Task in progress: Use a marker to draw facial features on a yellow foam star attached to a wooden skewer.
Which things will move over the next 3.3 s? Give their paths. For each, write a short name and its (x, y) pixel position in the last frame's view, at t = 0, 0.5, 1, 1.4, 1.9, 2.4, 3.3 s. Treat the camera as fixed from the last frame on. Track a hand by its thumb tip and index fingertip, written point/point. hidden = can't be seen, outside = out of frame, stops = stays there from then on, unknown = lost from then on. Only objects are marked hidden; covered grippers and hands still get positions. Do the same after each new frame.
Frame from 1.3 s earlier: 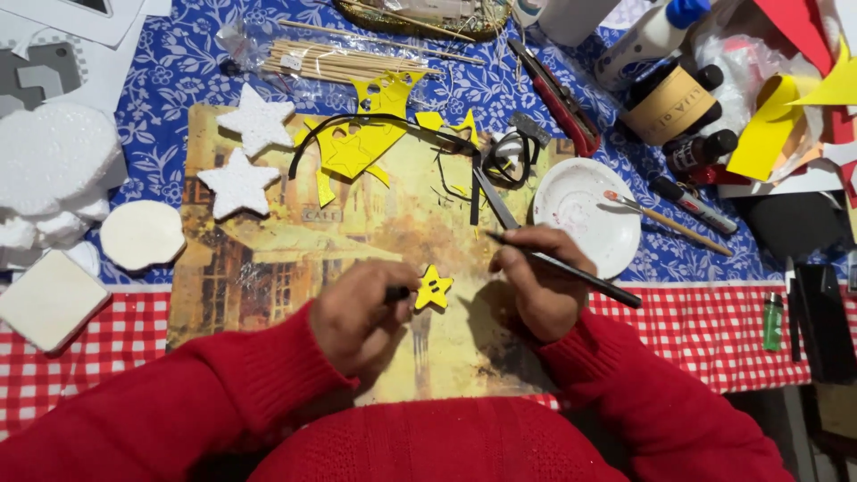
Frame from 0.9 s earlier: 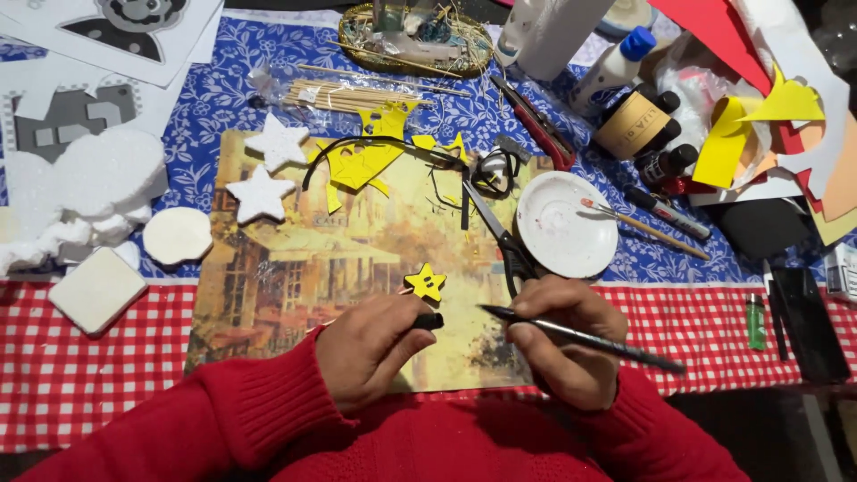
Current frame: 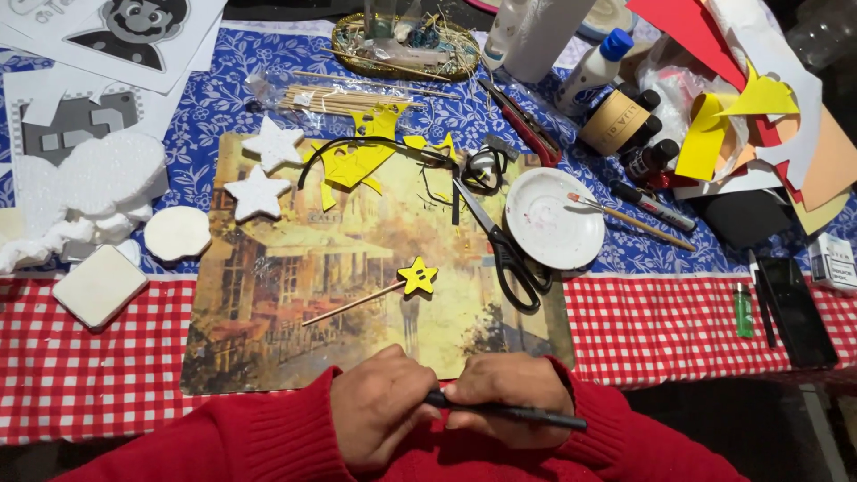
yellow foam star on a skewer: (418, 277) (421, 278) (350, 60) (375, 81) (449, 172) (449, 204) (451, 202)
thin black marker: (509, 411) (545, 108) (481, 114) (485, 114) (496, 115) stops
black marker cap: (434, 398) (521, 85) (455, 104) (458, 103) (466, 99) stops
left hand: (431, 418)/(426, 401) (364, 290)/(362, 286) (356, 148)/(354, 142) (394, 166)/(395, 161) (443, 250)/(440, 245) (423, 211)/(436, 184) (420, 211)/(431, 178)
right hand: (456, 427)/(454, 396) (549, 133)/(555, 110) (497, 122)/(491, 104) (443, 133)/(435, 121) (477, 171)/(481, 149) (477, 201)/(499, 163) (483, 197)/(505, 168)

